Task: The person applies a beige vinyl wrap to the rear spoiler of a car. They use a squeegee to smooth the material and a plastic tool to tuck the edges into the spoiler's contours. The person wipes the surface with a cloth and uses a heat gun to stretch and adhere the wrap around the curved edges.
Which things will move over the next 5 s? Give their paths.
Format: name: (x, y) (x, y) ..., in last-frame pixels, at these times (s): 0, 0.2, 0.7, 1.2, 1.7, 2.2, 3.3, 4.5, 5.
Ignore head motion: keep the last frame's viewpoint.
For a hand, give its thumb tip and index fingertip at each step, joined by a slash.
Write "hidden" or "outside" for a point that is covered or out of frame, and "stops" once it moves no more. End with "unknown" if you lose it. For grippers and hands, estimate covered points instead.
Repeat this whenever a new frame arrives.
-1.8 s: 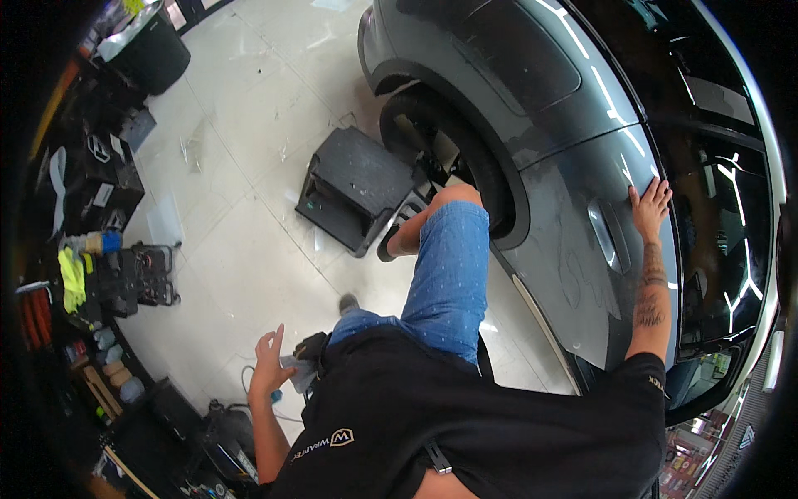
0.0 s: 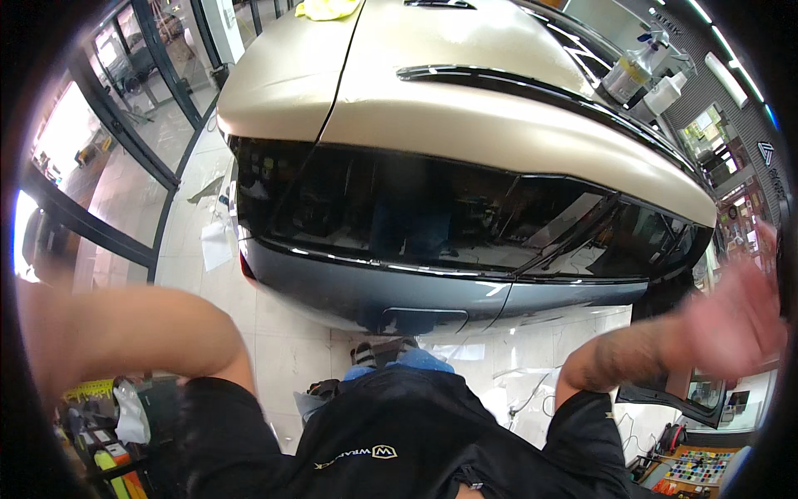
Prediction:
grey microfiber cloth: (308, 404) (308, 404) (335, 356) (344, 340) (349, 332) (329, 324) (422, 202) (452, 187) (538, 178)
left hand: (168, 25)/(189, 9) (345, 56)/(347, 53) (415, 74)/(406, 56) (401, 64)/(405, 42) (356, 341)/(339, 329) (313, 331)/(306, 334) (460, 183)/(447, 153) (453, 174)/(448, 173) (476, 133)/(472, 120)
right hand: (710, 268)/(695, 215) (520, 143)/(516, 140) (445, 125)/(447, 119) (452, 119)/(450, 111) (472, 106)/(471, 98) (361, 284)/(358, 285) (475, 157)/(479, 171) (488, 191)/(468, 190) (561, 152)/(563, 146)

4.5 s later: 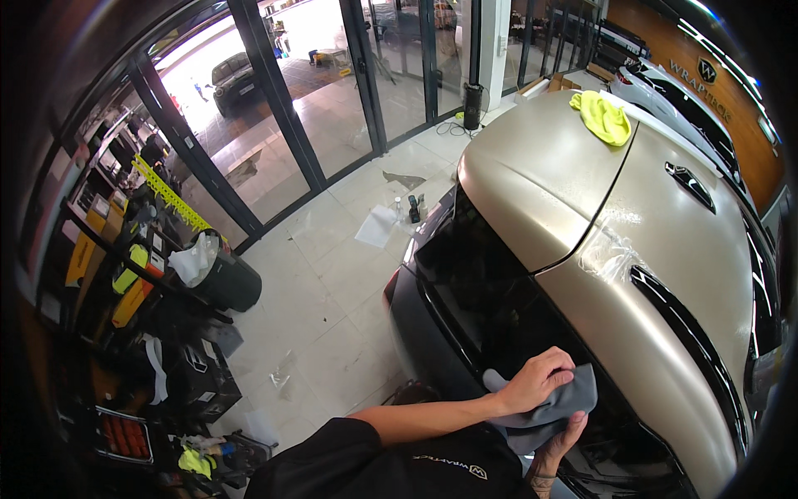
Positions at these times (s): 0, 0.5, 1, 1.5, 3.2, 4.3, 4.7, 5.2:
grey microfiber cloth: (555, 403) (626, 425) (692, 356) (690, 359) (649, 332) (686, 318) (731, 252) (715, 267)
left hand: (570, 378)/(567, 373) (612, 360)/(618, 346) (605, 276)/(612, 256) (613, 264)/(618, 259) (580, 210)/(590, 194) (625, 189)/(626, 180) (637, 187)/(638, 181) (630, 262)/(644, 235)
right hand: (582, 412)/(573, 391) (662, 410)/(670, 401) (719, 311)/(724, 307) (716, 306)/(721, 302) (656, 264)/(665, 262) (716, 271)/(724, 256) (732, 253)/(724, 235) (638, 394)/(608, 381)

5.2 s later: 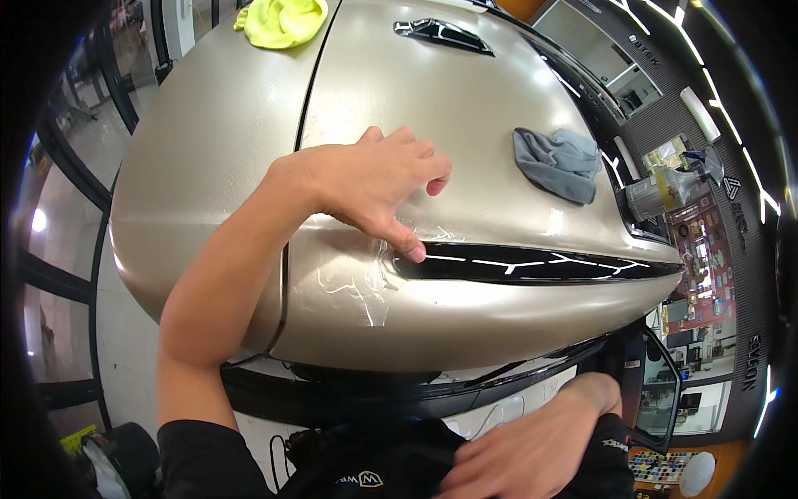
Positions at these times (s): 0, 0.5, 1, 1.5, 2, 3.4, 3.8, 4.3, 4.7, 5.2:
snap-off utility knife: hidden hidden hidden (459, 188) (450, 179) (427, 208) (425, 208) (414, 210) (421, 207) (425, 203)
left hand: (413, 252)/(420, 187) (385, 260)/(416, 188) (396, 232)/(412, 174) (384, 146)/(370, 129) (397, 163)/(387, 129) (364, 130)/(351, 130) (366, 128)/(354, 126) (353, 137)/(381, 117) (344, 128)/(367, 107) (358, 125)/(356, 118)
right hand: outside outside/(511, 489) (643, 298)/(631, 249) (482, 175)/(476, 183) (477, 179)/(473, 177) (436, 191)/(419, 191) (431, 193)/(417, 192) (420, 183)/(411, 195) (431, 188)/(418, 188) (438, 180)/(423, 180)

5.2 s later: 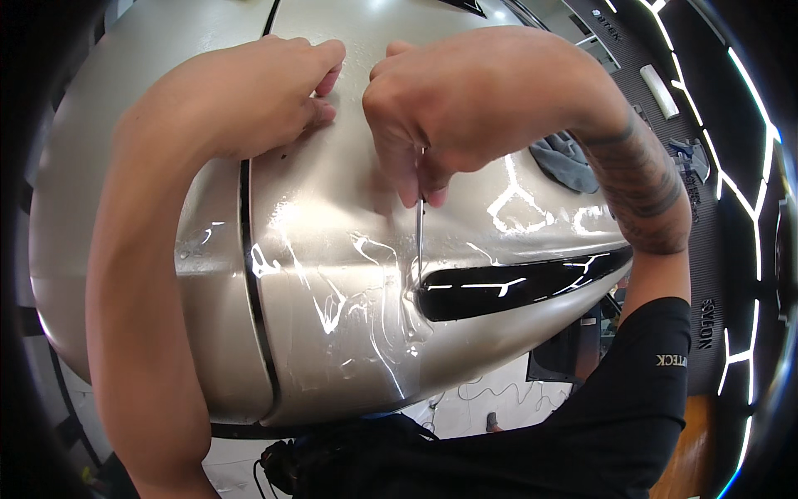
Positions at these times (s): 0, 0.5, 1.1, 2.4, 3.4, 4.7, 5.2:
snap-off utility knife: (419, 225) (441, 211) (457, 221) (472, 235) (611, 193) (446, 217) (545, 347)
left hand: (303, 100)/(299, 90) (322, 99)/(315, 80) (389, 244)/(366, 212) (399, 237)/(374, 237) (367, 277)/(370, 268) (244, 480)/(241, 465) (407, 361)/(414, 329)
right hand: (438, 191)/(412, 189) (454, 179)/(433, 175) (487, 217)/(473, 205) (513, 218)/(520, 217) (600, 234)/(597, 197) (419, 259)/(462, 197) (545, 371)/(541, 358)

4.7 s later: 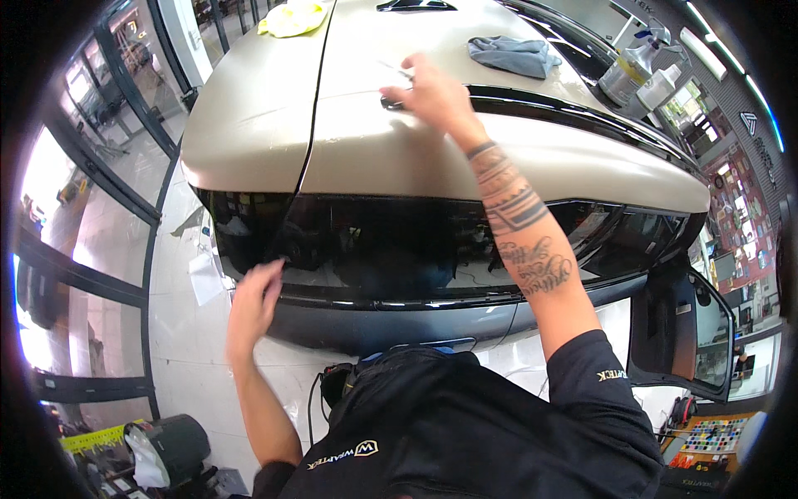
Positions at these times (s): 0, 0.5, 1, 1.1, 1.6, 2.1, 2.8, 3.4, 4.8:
snap-off utility knife: (399, 71) (454, 95) (416, 100) (411, 106) (405, 112) (405, 114) (404, 117) (410, 122) (422, 109)
left hand: (277, 285)/(281, 264) (393, 139)/(387, 108) stops
right hand: (391, 88)/(408, 65) (471, 117)/(465, 110) (428, 124)/(438, 124) (427, 125)/(436, 125) (420, 129)/(431, 130) (420, 130)/(429, 131) (417, 134)/(425, 133) (421, 137)/(428, 134) (449, 114)/(454, 110)

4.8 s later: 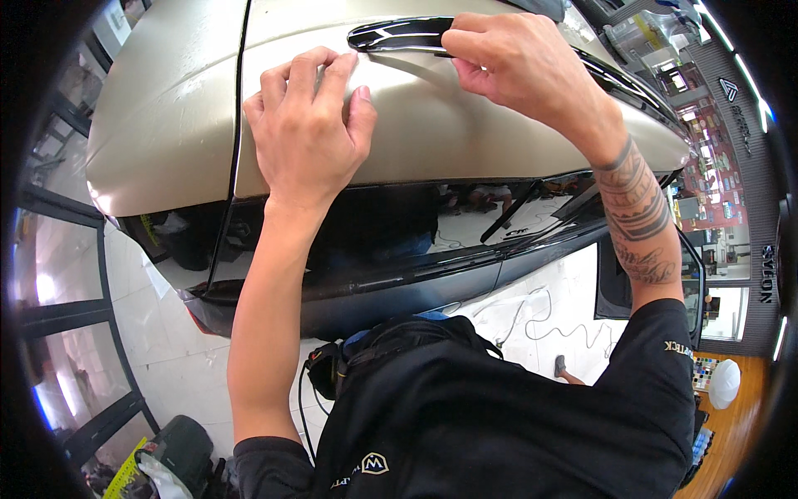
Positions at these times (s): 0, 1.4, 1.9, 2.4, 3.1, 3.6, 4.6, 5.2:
grey microfiber cloth: (539, 7) (539, 7) (539, 7) (539, 7) (539, 7) (539, 7) outside (623, 159)
snap-off utility knife: (418, 50) (532, 8) outside outside (565, 243) (559, 352) hidden hidden
left hand: (358, 92)/(349, 60) (240, 331)/(242, 325) (276, 247)/(275, 235) (420, 36)/(412, 5) (513, 284)/(497, 259) (513, 356)/(509, 368) (333, 475)/(327, 466) unknown
right hand: (461, 60)/(472, 55) (534, 34)/(518, 29) (517, 13)/(497, 33) (534, 13)/(476, 43) (564, 264)/(569, 257) (583, 357)/(562, 346) outside (705, 91)/(679, 31)

